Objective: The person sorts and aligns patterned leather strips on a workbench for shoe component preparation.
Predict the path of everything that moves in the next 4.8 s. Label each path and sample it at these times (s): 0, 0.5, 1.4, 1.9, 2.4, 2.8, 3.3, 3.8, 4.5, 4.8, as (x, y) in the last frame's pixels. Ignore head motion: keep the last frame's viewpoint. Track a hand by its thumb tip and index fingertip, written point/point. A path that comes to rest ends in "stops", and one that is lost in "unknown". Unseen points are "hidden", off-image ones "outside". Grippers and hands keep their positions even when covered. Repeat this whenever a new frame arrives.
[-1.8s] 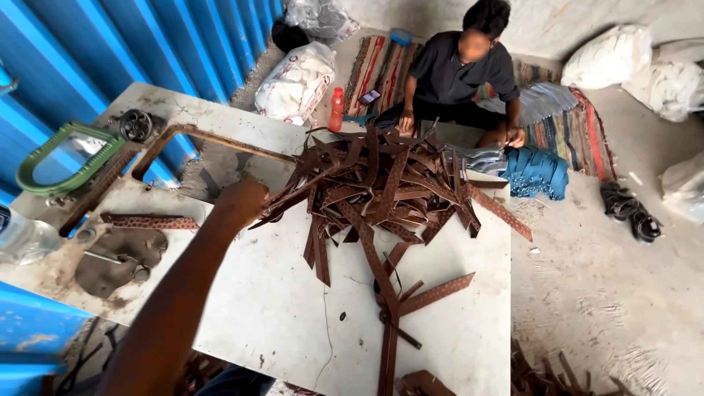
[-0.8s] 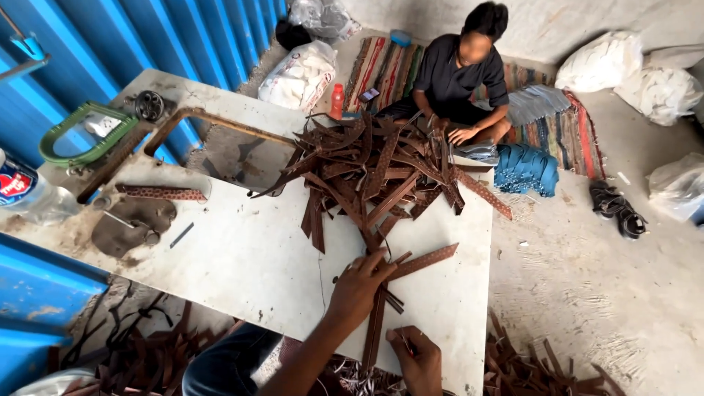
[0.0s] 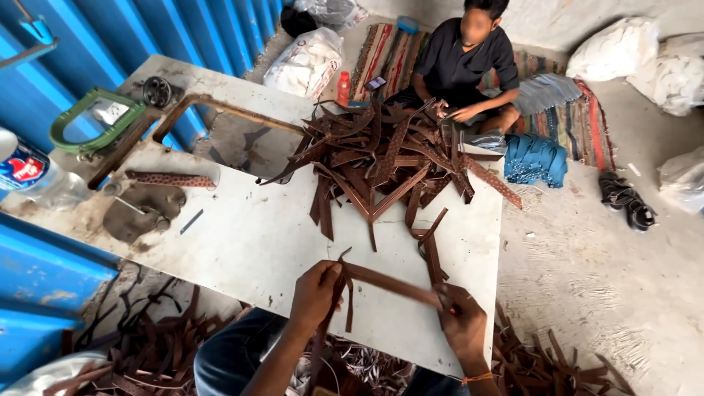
brown V-shaped leather strap: (350, 275) (363, 288) (366, 297) (368, 302) (371, 303) (371, 307) (372, 309) (369, 305) stops
small thread snips: (448, 305) (468, 302) (386, 322) (396, 320) (394, 327) (382, 320) (381, 322) (381, 319) (381, 313) (392, 321)
left hand: (338, 268)/(345, 272) (363, 294)/(360, 293) (367, 320)/(365, 302) (366, 311)/(365, 308) (368, 312)/(366, 314) (369, 313)/(367, 314) (370, 318)/(367, 313) (363, 308)/(361, 309) (365, 314)/(361, 311) (359, 307)/(359, 307)
right hand: (438, 293)/(440, 287) (450, 291)/(450, 289) (371, 320)/(373, 320) (393, 321)/(399, 312) (383, 325)/(389, 306) (387, 324)/(387, 318) (384, 325)/(385, 316) (386, 317)/(383, 310) (381, 318)/(379, 309) (384, 317)/(381, 303)

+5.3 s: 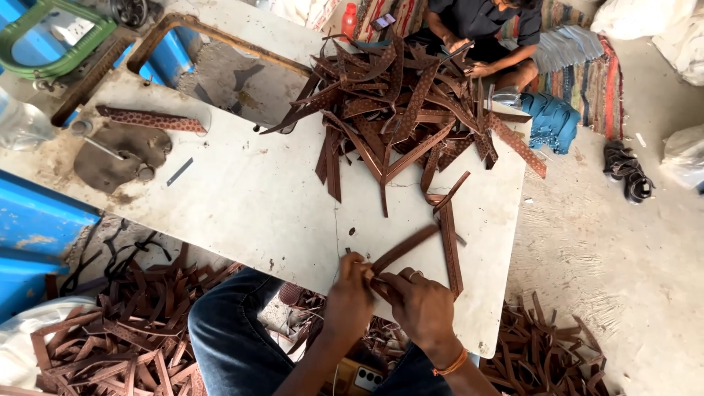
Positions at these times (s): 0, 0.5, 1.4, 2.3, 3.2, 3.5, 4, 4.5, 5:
left hand: (367, 275)/(365, 269) (365, 272)/(365, 271) (364, 269)/(366, 269) (369, 272)/(368, 270) (358, 276)/(356, 280) (360, 273)/(356, 277) (359, 263)/(359, 273) (363, 267)/(358, 272) (359, 264)/(356, 264)
right hand: (387, 284)/(386, 277) (386, 289)/(387, 277) (387, 282)/(390, 276) (390, 300)/(396, 285) (386, 289)/(391, 279) (378, 284)/(385, 276) stops

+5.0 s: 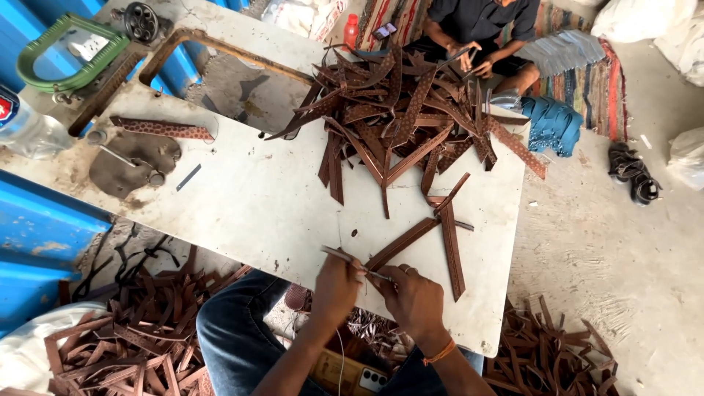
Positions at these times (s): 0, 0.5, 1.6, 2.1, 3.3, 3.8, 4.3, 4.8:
brown V-shaped leather strap: (371, 268) (370, 266) (368, 270) (280, 268) hidden hidden hidden hidden
brown V-shaped leather strap: (450, 240) (450, 240) (450, 240) (450, 240) (392, 293) (398, 264) (401, 275) (401, 277)
small thread snips: (382, 277) (383, 275) (376, 276) (405, 307) (453, 294) (488, 301) (429, 303) (442, 300)
left hand: (359, 267)/(356, 267) (358, 268)/(353, 275) (344, 256)/(345, 264) (294, 270)/(298, 273) (411, 301)/(402, 286) (399, 280)/(400, 277) (395, 285)/(397, 280) (393, 282)/(397, 276)
right hand: (377, 282)/(381, 274) (379, 279)/(384, 269) (373, 279)/(377, 271) (394, 310)/(398, 303) (452, 296)/(445, 277) (456, 287)/(446, 274) (411, 302)/(408, 280) (414, 303)/(410, 296)

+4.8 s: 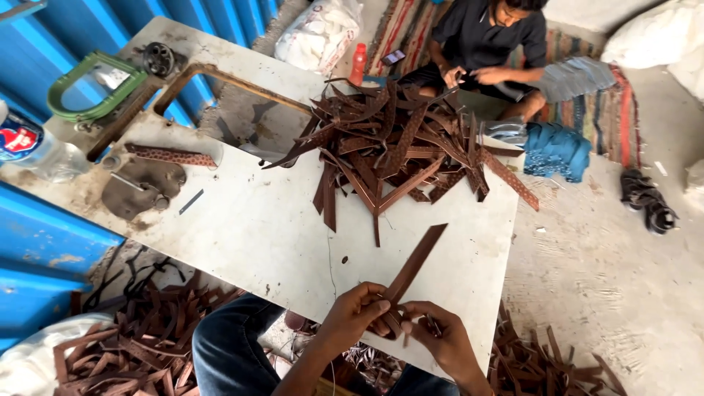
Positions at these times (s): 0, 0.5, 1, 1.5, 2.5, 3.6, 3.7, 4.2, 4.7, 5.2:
small thread snips: (432, 324) (413, 310) (403, 311) (405, 312) (410, 322) (407, 317) (406, 318) (396, 308) (393, 305) (391, 299)
left hand: (384, 303)/(390, 297) (385, 298)/(377, 292) (386, 310)/(382, 301) (383, 305)/(384, 300) (383, 299)/(379, 304) (378, 299)/(378, 303) (378, 298)/(378, 302) (377, 297)/(378, 298) stops
right hand: (404, 326)/(401, 319) (412, 316)/(410, 298) (398, 313)/(405, 313) (401, 319)/(400, 306) (405, 315)/(407, 305) (403, 314)/(401, 305) (402, 315)/(401, 306) (396, 309)/(396, 303) stops

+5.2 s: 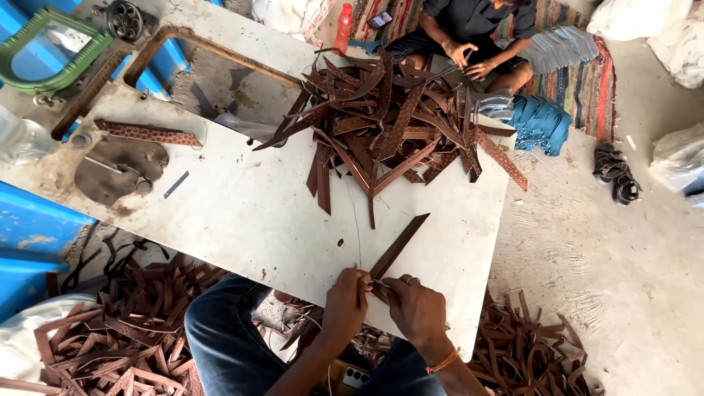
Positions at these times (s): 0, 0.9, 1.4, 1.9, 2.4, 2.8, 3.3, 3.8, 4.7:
brown V-shaped leather strap: (372, 186) (372, 186) (372, 186) (372, 186) (372, 186) (372, 186) (372, 186) (372, 186) (363, 265)
small thread snips: (382, 285) (386, 292) (377, 287) (382, 291) (385, 289) (380, 289) (385, 302) (383, 288) (381, 264)
left hand: (364, 280)/(364, 281) (362, 273)/(367, 280) (361, 274)/(367, 280) (361, 275)/(365, 281) (357, 273)/(366, 280) (358, 272)/(364, 279) (351, 274)/(364, 280) (324, 331)/(327, 335) (354, 298)/(353, 289)
right hand: (387, 290)/(387, 284) (388, 295)/(388, 288) (382, 293)/(383, 285) (382, 295)/(386, 284) (386, 293)/(387, 285) (379, 295)/(381, 286) (374, 306)/(383, 294) (380, 331)/(371, 312) (380, 271)/(385, 260)

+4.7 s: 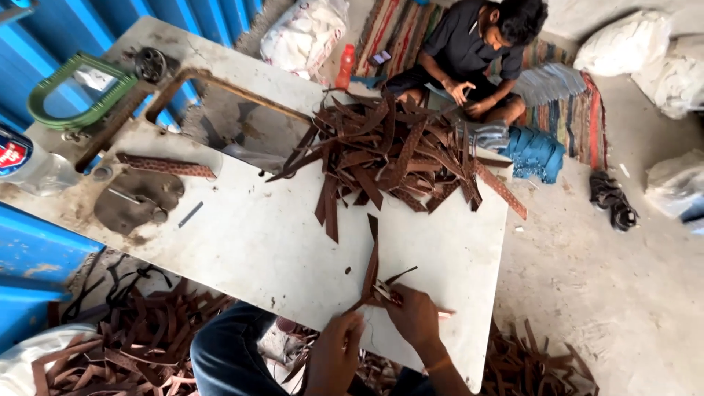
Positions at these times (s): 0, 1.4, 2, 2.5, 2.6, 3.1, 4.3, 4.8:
brown V-shaped leather strap: (370, 294) (397, 308) stops
small thread snips: (387, 293) (411, 333) (412, 330) (405, 323) stops
left hand: (361, 327)/(360, 319) (392, 316)/(389, 315) (386, 314)/(383, 314) (390, 315)/(387, 315) (391, 315)/(387, 316) (384, 312)/(383, 314) stops
right hand: (386, 300)/(391, 288) (403, 337)/(410, 321) (406, 333)/(412, 316) (411, 328)/(409, 318) stops

